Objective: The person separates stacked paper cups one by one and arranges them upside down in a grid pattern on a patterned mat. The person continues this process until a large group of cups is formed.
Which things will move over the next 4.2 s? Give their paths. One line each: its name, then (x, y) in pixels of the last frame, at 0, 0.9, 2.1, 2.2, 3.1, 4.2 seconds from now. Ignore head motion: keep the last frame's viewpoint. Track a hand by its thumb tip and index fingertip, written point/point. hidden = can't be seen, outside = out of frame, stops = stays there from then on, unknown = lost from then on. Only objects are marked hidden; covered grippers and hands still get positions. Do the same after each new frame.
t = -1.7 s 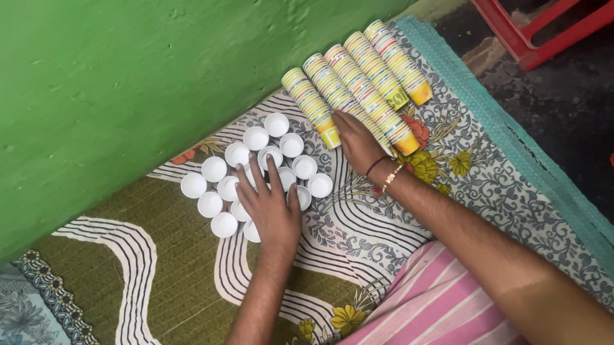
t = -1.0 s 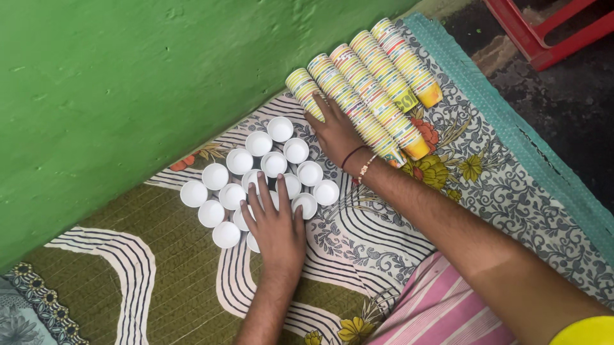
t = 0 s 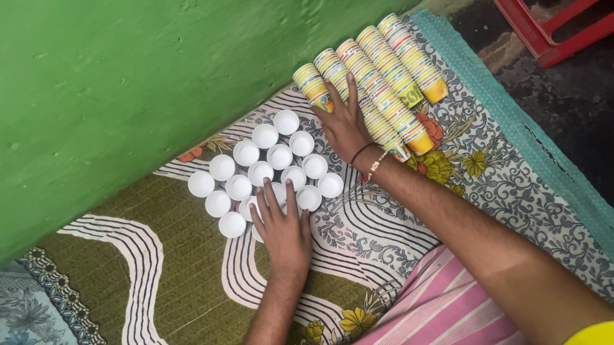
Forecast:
short stack of printed paper cups: (319, 99) (327, 106) (356, 159) (357, 161) (369, 193) (340, 217)
left hand: (307, 212)/(289, 181) (305, 217)/(288, 186) (305, 226)/(291, 193) (305, 229)/(291, 195) (388, 257)/(391, 230) (336, 264)/(350, 233)
right hand: (329, 123)/(314, 109) (337, 140)/(324, 130) (341, 136)/(326, 126) (344, 150)/(329, 135) (357, 191)/(345, 171) (349, 201)/(339, 189)

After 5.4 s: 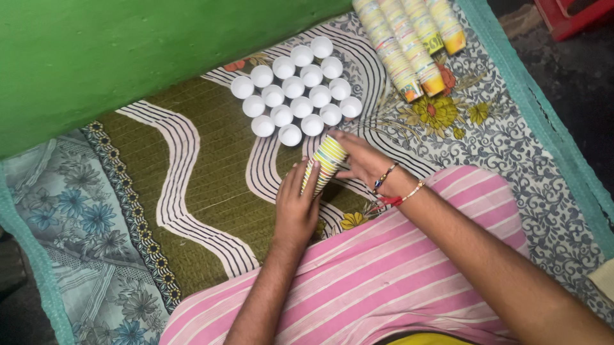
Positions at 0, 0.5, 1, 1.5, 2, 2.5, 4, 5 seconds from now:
short stack of printed paper cups: (321, 167) (281, 175) (266, 178) (260, 185) (263, 187) (262, 181) (250, 182) (252, 174)
paper cup with white inside: hidden hidden hidden hidden (283, 168) (285, 148) (278, 142) (280, 141)
left hand: (317, 193)/(317, 162) (283, 192)/(274, 158) (274, 189)/(255, 152) (273, 183)/(247, 148) (288, 182)/(256, 144) (282, 181)/(248, 146) (267, 184)/(243, 152) (252, 166)/(225, 149)
right hand: (337, 137)/(327, 132) (295, 164)/(290, 143) (277, 169)/(278, 149) (273, 181)/(269, 151) (278, 177)/(278, 153) (287, 158)/(287, 130) (281, 153)/(271, 126) (257, 193)/(260, 154)

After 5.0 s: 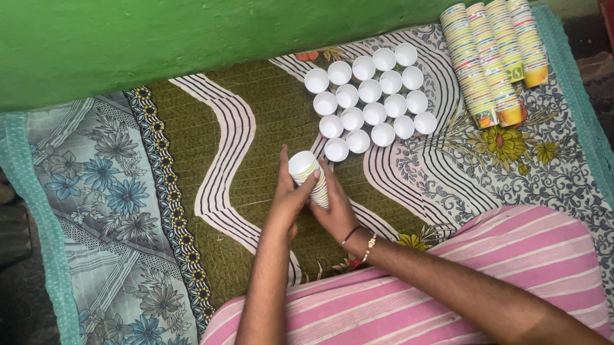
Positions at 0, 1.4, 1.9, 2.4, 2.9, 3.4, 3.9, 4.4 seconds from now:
short stack of printed paper cups: (311, 180) (366, 184) (373, 183) (379, 174) (391, 168) (395, 165) stops
paper cup with white inside: hidden (340, 177) (340, 174) (313, 165) (310, 160) (308, 141) (306, 106) (295, 89)
left hand: (318, 172)/(282, 150) (346, 183)/(336, 161) (344, 179)/(337, 158) (313, 173)/(295, 153) (308, 168)/(294, 144) (308, 151)/(292, 124) (303, 118)/(292, 91) (294, 106)/(285, 79)
right hand: (310, 200)/(322, 161) (344, 196)/(342, 159) (346, 193)/(345, 158) (363, 183)/(372, 145) (379, 175)/(391, 139) (382, 174)/(397, 138) stops

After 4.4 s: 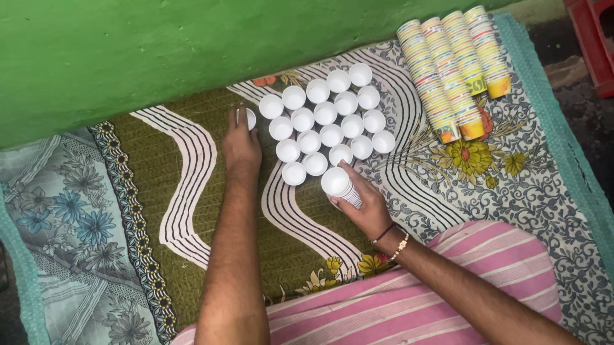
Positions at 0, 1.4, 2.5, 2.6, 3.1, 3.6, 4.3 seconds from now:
paper cup with white inside: hidden hidden (340, 181) (337, 183) (332, 182) (255, 152) (249, 140)
left hand: (253, 133)/(242, 107) (252, 129)/(234, 102) (347, 192)/(331, 164) (344, 193)/(328, 168) (337, 189)/(326, 163) (265, 157)/(238, 136) (257, 150)/(236, 126)

